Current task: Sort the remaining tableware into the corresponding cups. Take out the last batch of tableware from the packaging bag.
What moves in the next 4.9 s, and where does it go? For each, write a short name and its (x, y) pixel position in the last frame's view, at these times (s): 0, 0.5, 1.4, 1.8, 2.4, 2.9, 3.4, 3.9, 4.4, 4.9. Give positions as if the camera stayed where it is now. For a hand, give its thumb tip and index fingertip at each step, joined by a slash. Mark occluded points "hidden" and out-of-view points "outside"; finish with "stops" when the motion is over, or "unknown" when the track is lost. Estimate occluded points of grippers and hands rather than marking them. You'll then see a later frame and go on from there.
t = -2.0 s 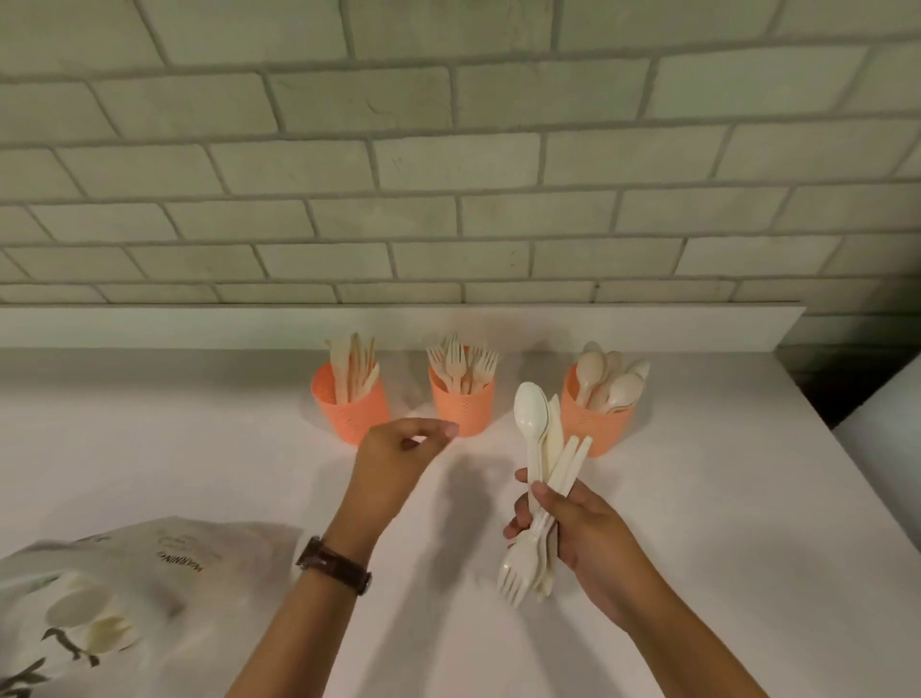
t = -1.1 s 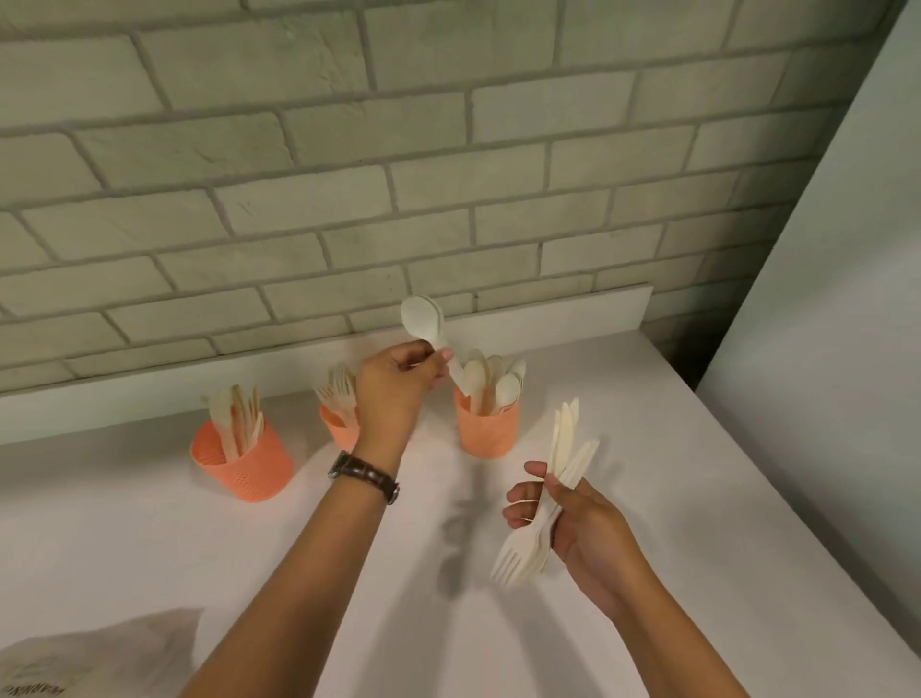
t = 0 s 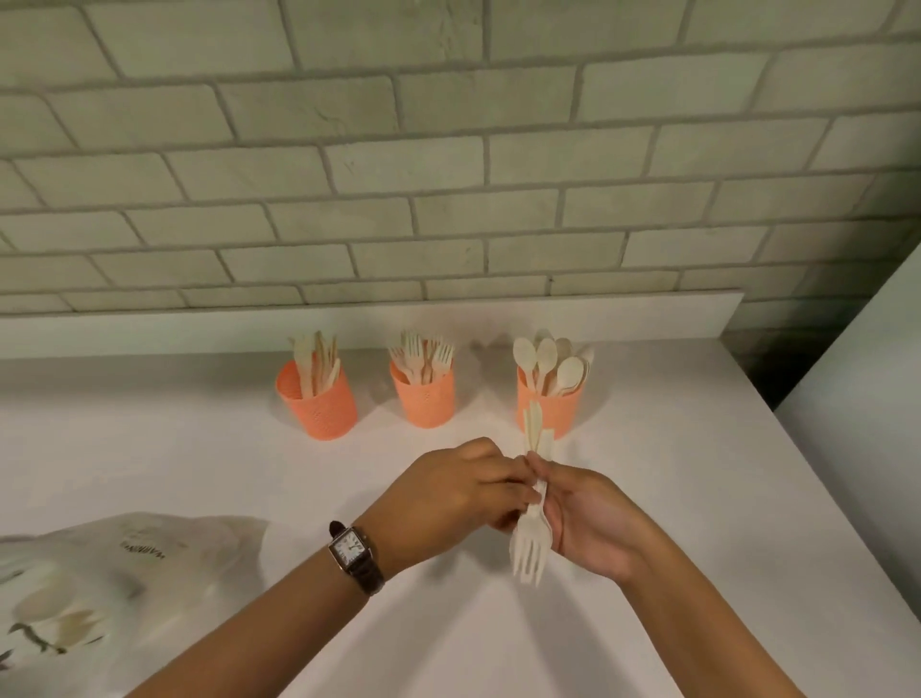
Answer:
translucent plastic packaging bag: (112, 600) (112, 600) (112, 600) (112, 600) (112, 600) (112, 600) (112, 600) (112, 600) (112, 600) outside
small bunch of white plastic cutlery: (535, 489) (557, 474) (530, 478) (549, 487) (592, 475) (570, 471) (365, 446) (281, 344) hidden hidden
white plastic fork: (535, 515) (419, 331) hidden hidden hidden hidden hidden hidden hidden hidden
white plastic spoon: hidden (550, 497) (527, 511) (547, 530) (530, 334) (531, 361) hidden hidden hidden hidden
left hand: (515, 506)/(535, 498) (421, 340)/(424, 335) (517, 494)/(542, 489) (533, 495)/(543, 499) (534, 342)/(528, 335) (514, 380)/(510, 372) (219, 454)/(224, 442) outside outside outside
right hand: (523, 454)/(501, 470) (554, 447)/(542, 457) (543, 422)/(479, 448) (560, 425)/(494, 458) (580, 467)/(571, 455) (560, 473)/(555, 463) (350, 454)/(353, 439) (270, 351)/(275, 359) (167, 421)/(163, 387) outside

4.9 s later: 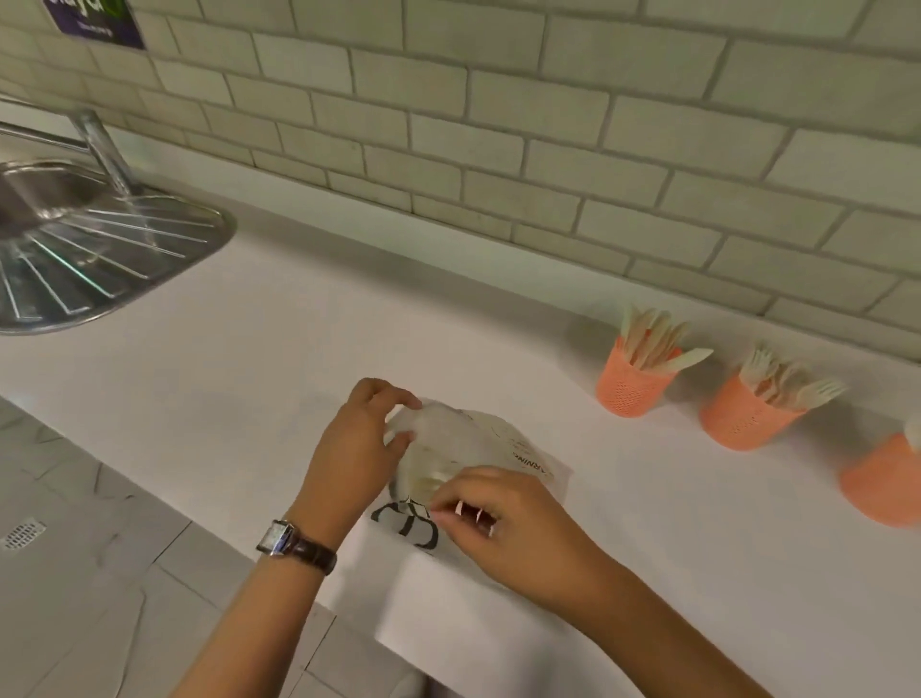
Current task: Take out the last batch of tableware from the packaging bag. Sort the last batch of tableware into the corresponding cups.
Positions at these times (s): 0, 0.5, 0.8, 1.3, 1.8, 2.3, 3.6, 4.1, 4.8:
translucent plastic packaging bag: (453, 468) (495, 451) (505, 465) (502, 458) (493, 458) (491, 462) (475, 435) (474, 429) (485, 437)
bunch of white plastic knives, spoons and forks: hidden hidden hidden (453, 448) (452, 452) (453, 454) (456, 433) (584, 350) (795, 478)
white plastic spoon: hidden hidden hidden hidden hidden hidden hidden (589, 327) (842, 466)
left hand: (411, 432)/(425, 409) (435, 428)/(439, 357) (418, 454)/(436, 375) (412, 440)/(437, 368) (413, 443)/(437, 371) (414, 448)/(434, 376) (377, 429)/(412, 359) (420, 409)/(440, 360) (539, 401)/(558, 382)
right hand: (435, 508)/(426, 511) (506, 497)/(495, 385) (491, 463)/(464, 421) (465, 461)/(476, 443) (474, 462)/(470, 423) (484, 454)/(464, 434) (480, 446)/(477, 433) (553, 344)/(527, 351) (801, 443)/(783, 423)

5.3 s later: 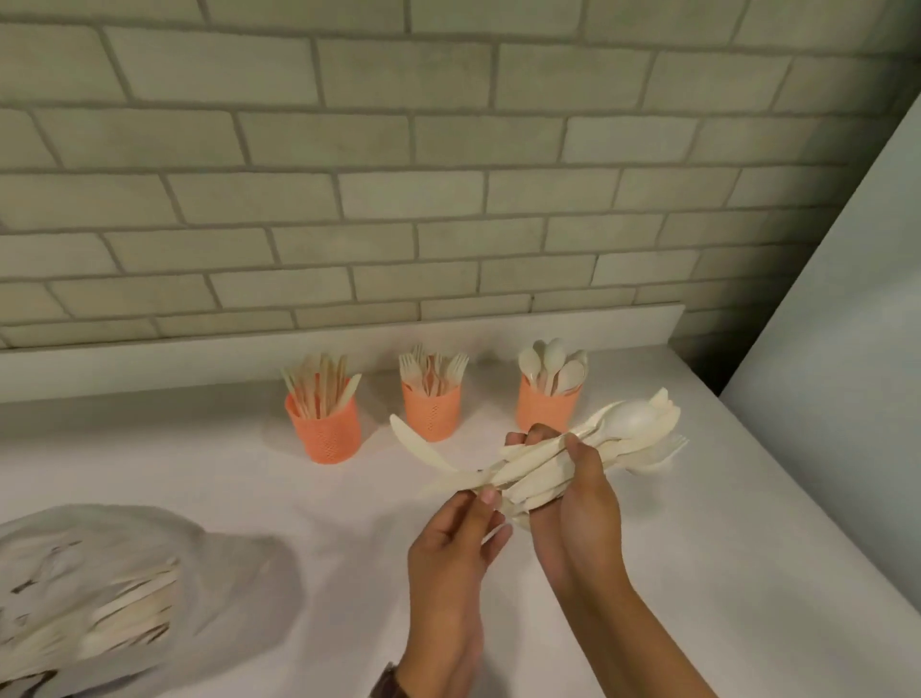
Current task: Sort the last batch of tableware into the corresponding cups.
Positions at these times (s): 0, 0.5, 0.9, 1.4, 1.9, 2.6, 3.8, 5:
bunch of white plastic knives, spoons and forks: (578, 453) (616, 421) (625, 380) (542, 436) (530, 435) (530, 450) (489, 453) (513, 443)
white plastic knife: (449, 465) (495, 447) (427, 436) (285, 364) (309, 370) hidden hidden hidden
white plastic spoon: (597, 435) (621, 404) (628, 366) (537, 423) (526, 423) (513, 434) (476, 434) (497, 425)
left hand: (491, 493)/(502, 487) (537, 465)/(537, 457) (455, 447)/(455, 428) (288, 371)/(308, 370) (308, 382)/(298, 395) (500, 448)/(498, 441) (476, 455)/(466, 451) (355, 375)/(347, 364)
right hand: (561, 432)/(538, 437) (583, 413)/(560, 414) (595, 374)/(580, 370) (521, 434)/(512, 433) (507, 433)/(500, 432) (494, 447)/(475, 470) (465, 442)/(442, 468) (487, 443)/(474, 462)

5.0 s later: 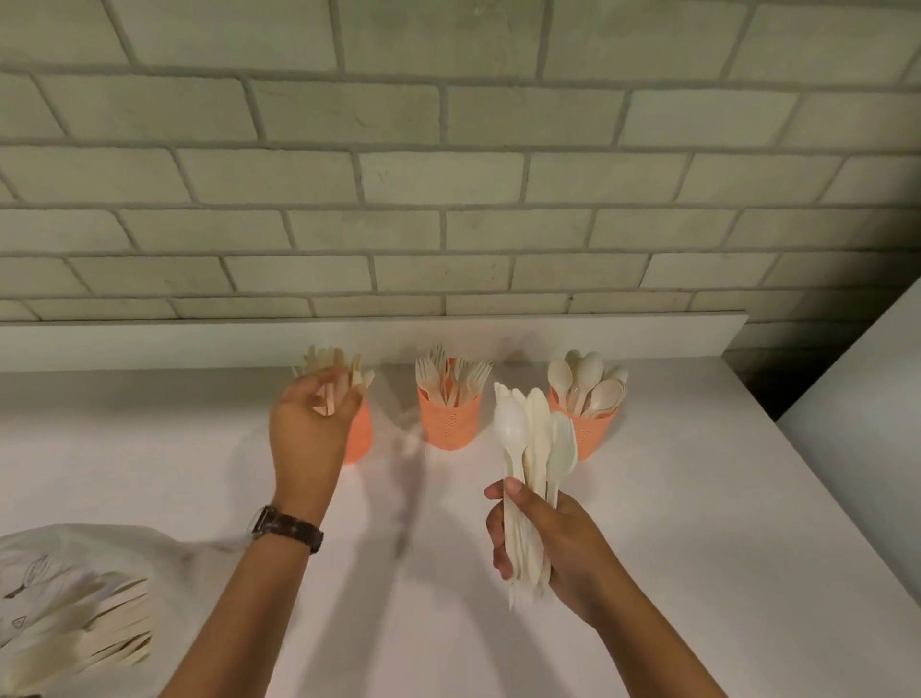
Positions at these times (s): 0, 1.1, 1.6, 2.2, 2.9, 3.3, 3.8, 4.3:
bunch of white plastic knives, spoons and forks: (530, 486) (758, 504) (737, 487) (593, 483) (514, 495) (519, 492) (521, 507) (507, 485)
white plastic spoon: (514, 461) (573, 359) (584, 385) stops
white plastic knife: hidden hidden (719, 475) (576, 476) (492, 490) (477, 498) (302, 374) hidden
a few white plastic knives: hidden hidden hidden hidden (519, 465) (512, 471) (508, 492) (486, 473)
left hand: (360, 386)/(354, 373) (582, 362)/(578, 371) (627, 416)/(612, 409) (606, 491)/(582, 487) (502, 487)/(515, 483) (480, 481)/(490, 483) (307, 374)/(311, 380) (430, 437)/(428, 435)
right hand: (500, 484)/(484, 503) (712, 493)/(711, 505) (678, 493)/(700, 503) (546, 546)/(540, 500) (499, 490)/(480, 480) (499, 475)/(484, 498) (498, 491)/(490, 515) (471, 489)/(472, 502)

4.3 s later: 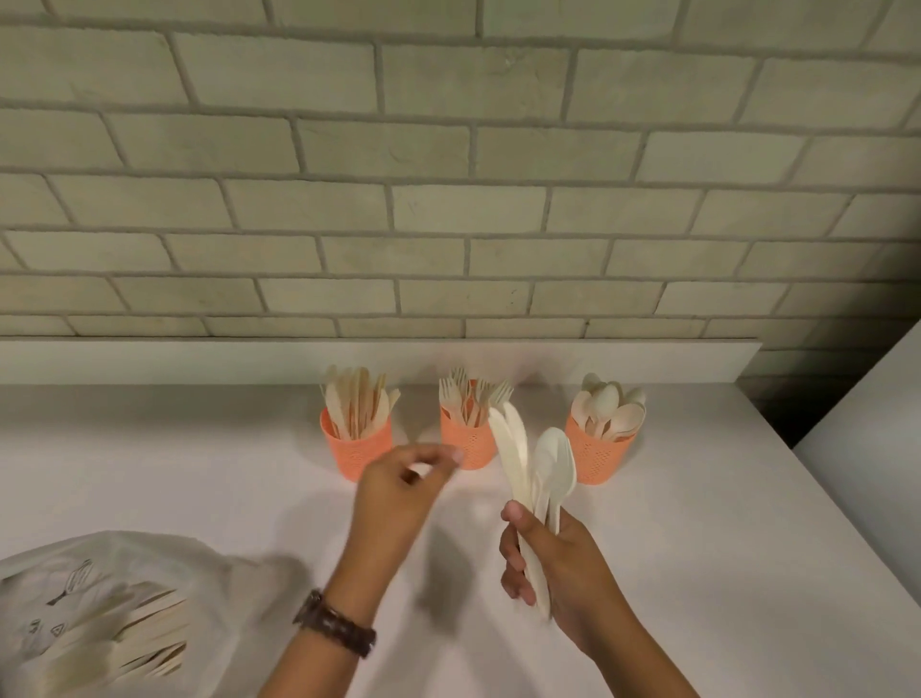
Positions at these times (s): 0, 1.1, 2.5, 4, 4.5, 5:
bunch of white plastic knives, spoons and forks: (535, 504) (556, 531) (614, 550) (625, 501) hidden hidden
a few white plastic knives: (521, 489) (324, 371) (331, 415) stops
white plastic fork: hidden (542, 569) (598, 581) hidden hidden hidden
white plastic fork: hidden (568, 512) (628, 528) (634, 512) (502, 406) (473, 403)
white plastic spoon: hidden (555, 505) (612, 519) (630, 501) (665, 522) (678, 417)
left hand: (462, 454)/(460, 452) (328, 371)/(331, 394) (589, 532)/(605, 519) (658, 539)/(643, 552) (507, 412)/(509, 417) (464, 419)/(456, 418)
right hand: (501, 507)/(501, 519) (529, 500)/(508, 525) (587, 502)/(543, 507) (618, 540)/(632, 552) (657, 522)/(635, 524) (663, 437)/(673, 436)

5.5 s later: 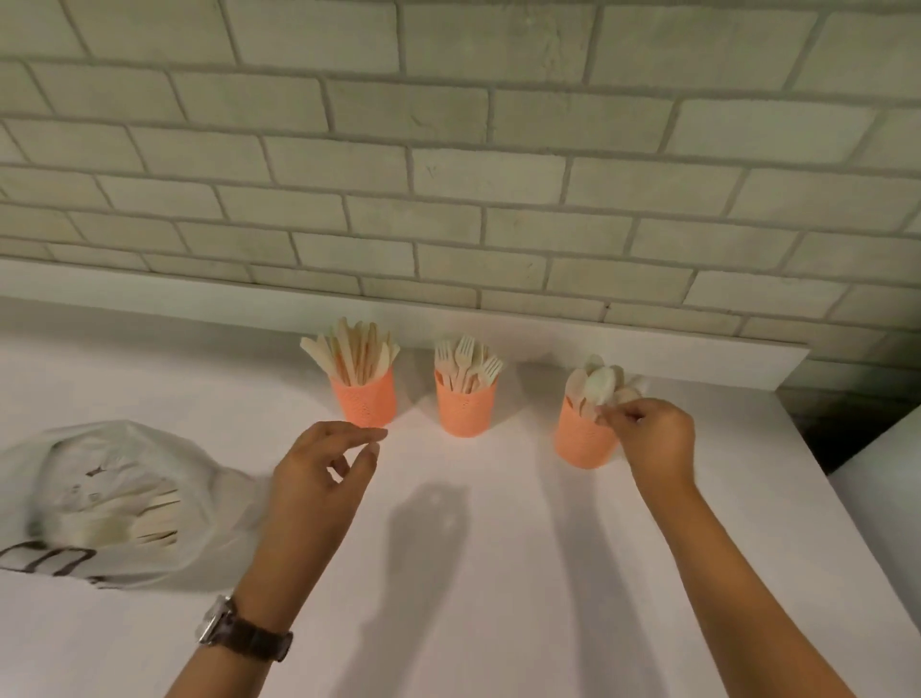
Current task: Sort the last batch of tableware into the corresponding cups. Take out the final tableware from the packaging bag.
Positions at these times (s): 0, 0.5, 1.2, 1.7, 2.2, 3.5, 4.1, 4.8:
translucent plastic packaging bag: (127, 504) (127, 504) (154, 505) (152, 503) (151, 506) (170, 507) (152, 501) (168, 506)
bunch of white plastic forks and knives: hidden hidden hidden hidden (149, 519) (150, 521) (128, 485) (264, 487)
left hand: (374, 449)/(390, 435) (45, 460)/(58, 463) (3, 513)/(48, 430) (2, 509)/(41, 422) outside/(34, 422) (71, 446)/(124, 432) outside/(93, 413) (104, 427)/(124, 412)
right hand: (603, 411)/(608, 421) (369, 488)/(386, 526) (193, 527)/(181, 480) (187, 523)/(176, 499) (181, 516)/(183, 492) (167, 514)/(176, 490) (130, 489)/(126, 479) (255, 457)/(262, 469)

